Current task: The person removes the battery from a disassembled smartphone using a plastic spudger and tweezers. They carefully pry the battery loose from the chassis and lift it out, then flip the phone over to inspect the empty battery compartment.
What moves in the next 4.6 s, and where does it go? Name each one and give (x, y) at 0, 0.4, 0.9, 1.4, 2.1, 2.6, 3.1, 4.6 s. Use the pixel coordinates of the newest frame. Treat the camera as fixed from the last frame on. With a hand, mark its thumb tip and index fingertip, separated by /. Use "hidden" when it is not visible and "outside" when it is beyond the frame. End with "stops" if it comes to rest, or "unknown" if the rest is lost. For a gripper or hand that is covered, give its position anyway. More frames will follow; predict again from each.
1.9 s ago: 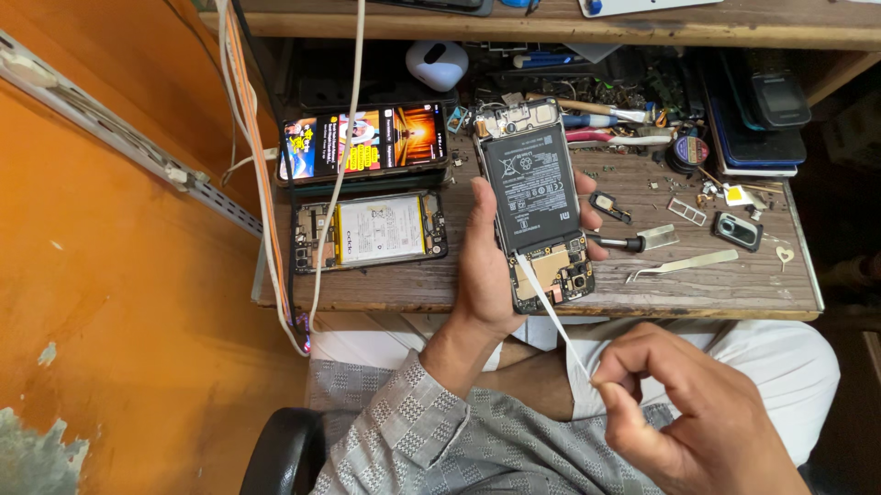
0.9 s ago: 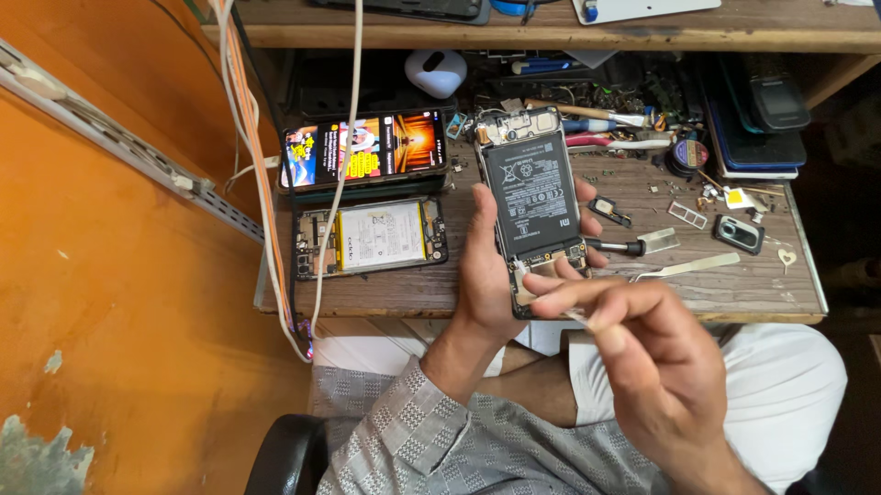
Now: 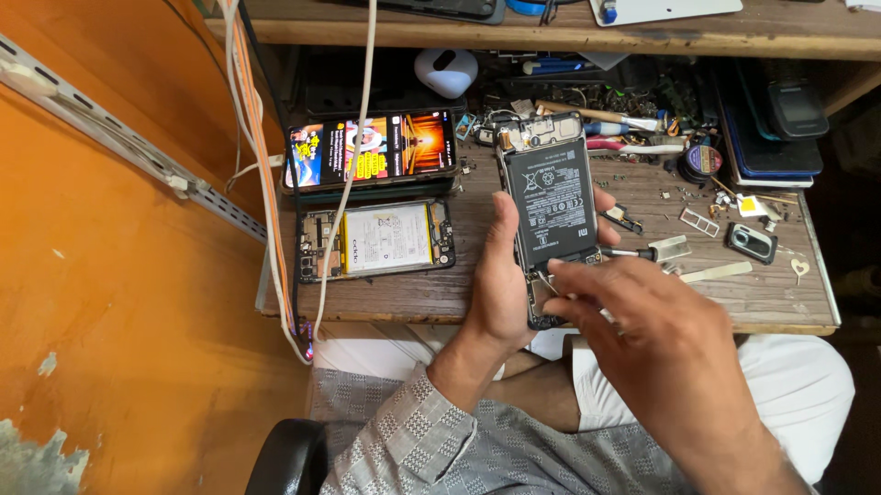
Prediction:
white adhesive pull strip: (546, 282) (555, 264) (556, 287) (553, 293) (554, 302) (555, 309) (555, 313) (560, 334)
right hand: (559, 313)/(561, 275) (586, 271)/(585, 256) (576, 305)/(581, 298) (575, 326)/(586, 319) (578, 350)/(585, 341) (580, 360)/(588, 352) (576, 374)/(587, 362) (599, 420)/(603, 401)

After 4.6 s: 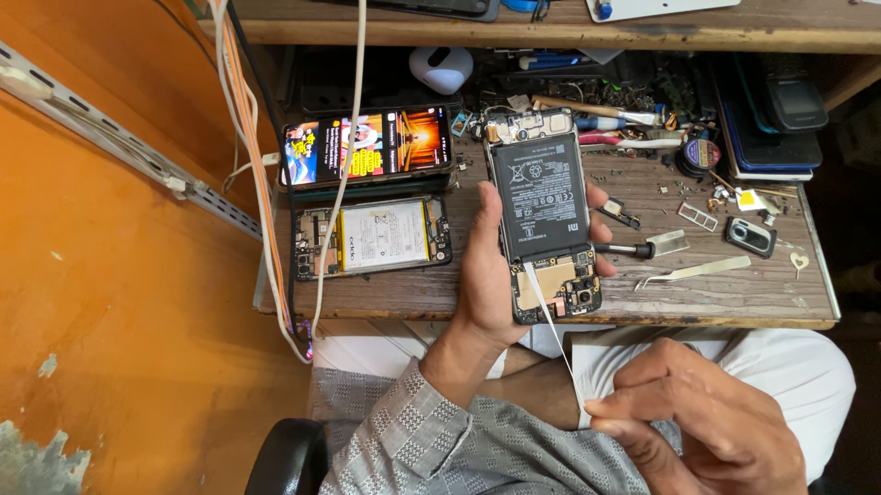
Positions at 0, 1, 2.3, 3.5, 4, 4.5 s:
opened smartphone with black Mi battery: (542, 213) (546, 214) (546, 213) (556, 219) stops
white adhesive pull strip: (555, 334) (557, 329) (540, 265) (550, 267) (542, 274) (552, 273)
left hand: (475, 182)/(581, 197) (481, 182)/(586, 192) (481, 184)/(578, 187) (492, 193)/(587, 192) (498, 187)/(597, 203) (494, 186)/(592, 197)
right hand: (594, 420)/(598, 402) (593, 401)/(598, 393) (568, 289)/(567, 265) (574, 280)/(576, 261) (573, 286)/(563, 269) (584, 298)/(574, 278)

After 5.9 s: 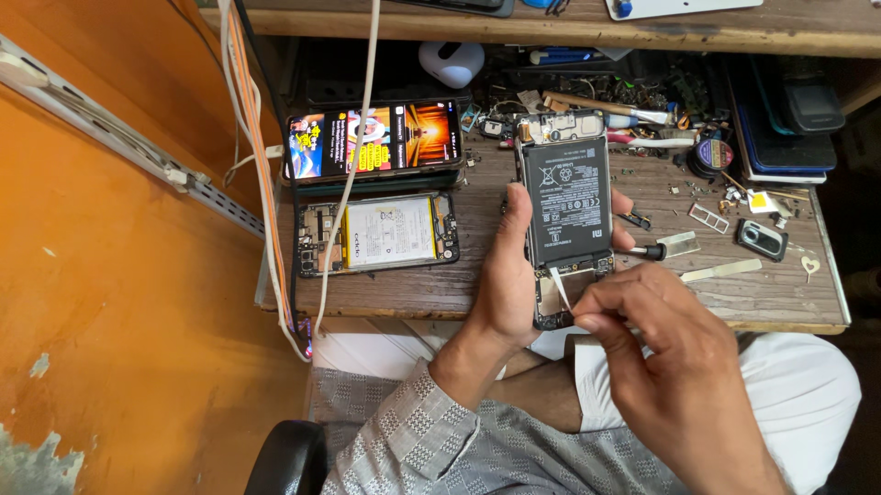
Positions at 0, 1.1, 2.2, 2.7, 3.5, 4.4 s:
white adhesive pull strip: (560, 289) (567, 299) (568, 313) (572, 330) hidden (787, 290)
left hand: (505, 186)/(601, 189) (504, 181)/(601, 194) (504, 185)/(600, 191) (499, 182)/(596, 186) (491, 186)/(589, 173) (503, 183)/(599, 177)
right hand: (589, 319)/(592, 308) (598, 339)/(606, 331) (605, 391)/(603, 380) (618, 418)/(625, 412) (756, 322)/(732, 309) (803, 276)/(807, 260)

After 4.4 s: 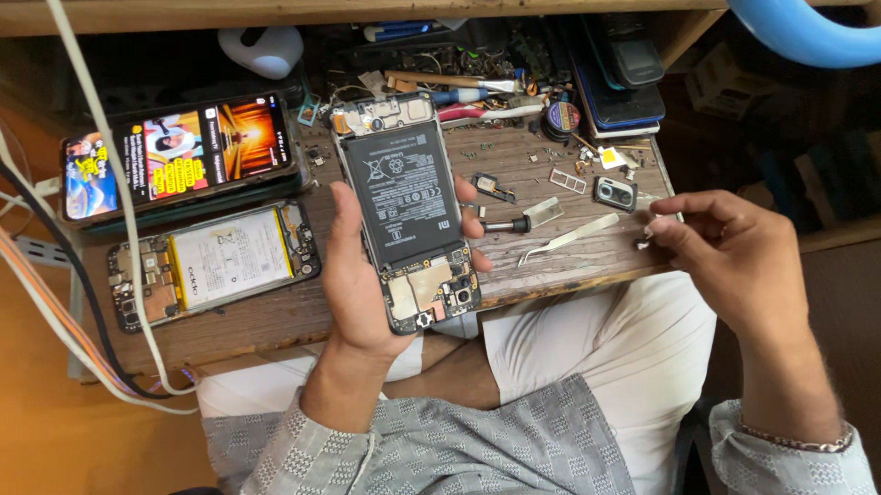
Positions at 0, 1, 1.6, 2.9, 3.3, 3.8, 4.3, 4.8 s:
white adhesive pull strip: (644, 239) (628, 248) stops
left hand: (327, 186)/(436, 161) (338, 197)/(448, 170) (326, 196)/(438, 157) (329, 206)/(435, 183) (333, 208)/(435, 168) (334, 203)/(439, 180) stops
right hand: (657, 223)/(659, 206) (457, 259)/(460, 239) (454, 250)/(470, 227) (455, 254)/(455, 242) (470, 242)/(477, 227) (466, 247)/(457, 238) (460, 243)/(464, 235) (468, 262)/(474, 252)

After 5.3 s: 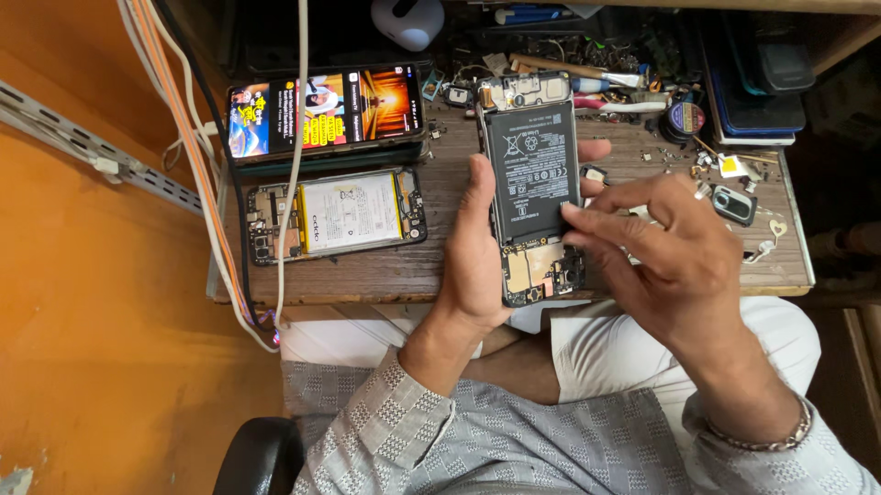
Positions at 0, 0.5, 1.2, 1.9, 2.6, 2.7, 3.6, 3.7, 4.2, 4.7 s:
white adhesive pull strip: hidden hidden hidden (570, 234) (575, 243) (574, 245) (573, 259) (573, 261) (574, 270) (577, 279)
right hand: (569, 237)/(573, 204) (575, 226)/(583, 223) (574, 221)/(583, 226) (577, 226)/(595, 230) (581, 247)/(605, 252) (574, 252)/(601, 259) (577, 280)/(603, 286) (578, 283)/(604, 289) (582, 300)/(610, 308) (587, 321)/(616, 331)

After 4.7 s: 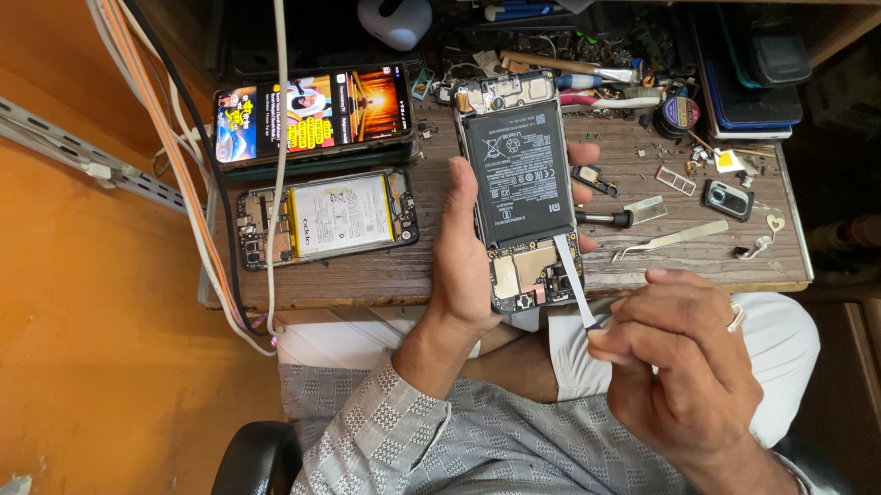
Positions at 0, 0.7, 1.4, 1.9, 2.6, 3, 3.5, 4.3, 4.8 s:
opened smartphone with black Mi battery: (518, 190) (518, 190) (518, 191) (519, 191) (531, 194) (527, 192) (526, 192) (534, 200) (527, 196)
white adhesive pull strip: (574, 281) (578, 293) (578, 301) (579, 302) (569, 246) (571, 236) (565, 240) (573, 254) (571, 256)
left hand: (447, 157)/(560, 146) (448, 158)/(560, 144) (449, 158)/(563, 147) (448, 157)/(564, 150) (462, 159)/(572, 153) (461, 162)/(568, 151) (458, 161)/(560, 146) (467, 163)/(574, 157) (462, 159)/(569, 152)
right hand: (586, 324)/(615, 333) (602, 341)/(619, 353) (599, 361)/(617, 372) (599, 372)/(614, 369) (604, 267)/(588, 246) (600, 269)/(592, 254) (573, 260)/(583, 244) (587, 269)/(596, 264) (585, 282)/(596, 276)

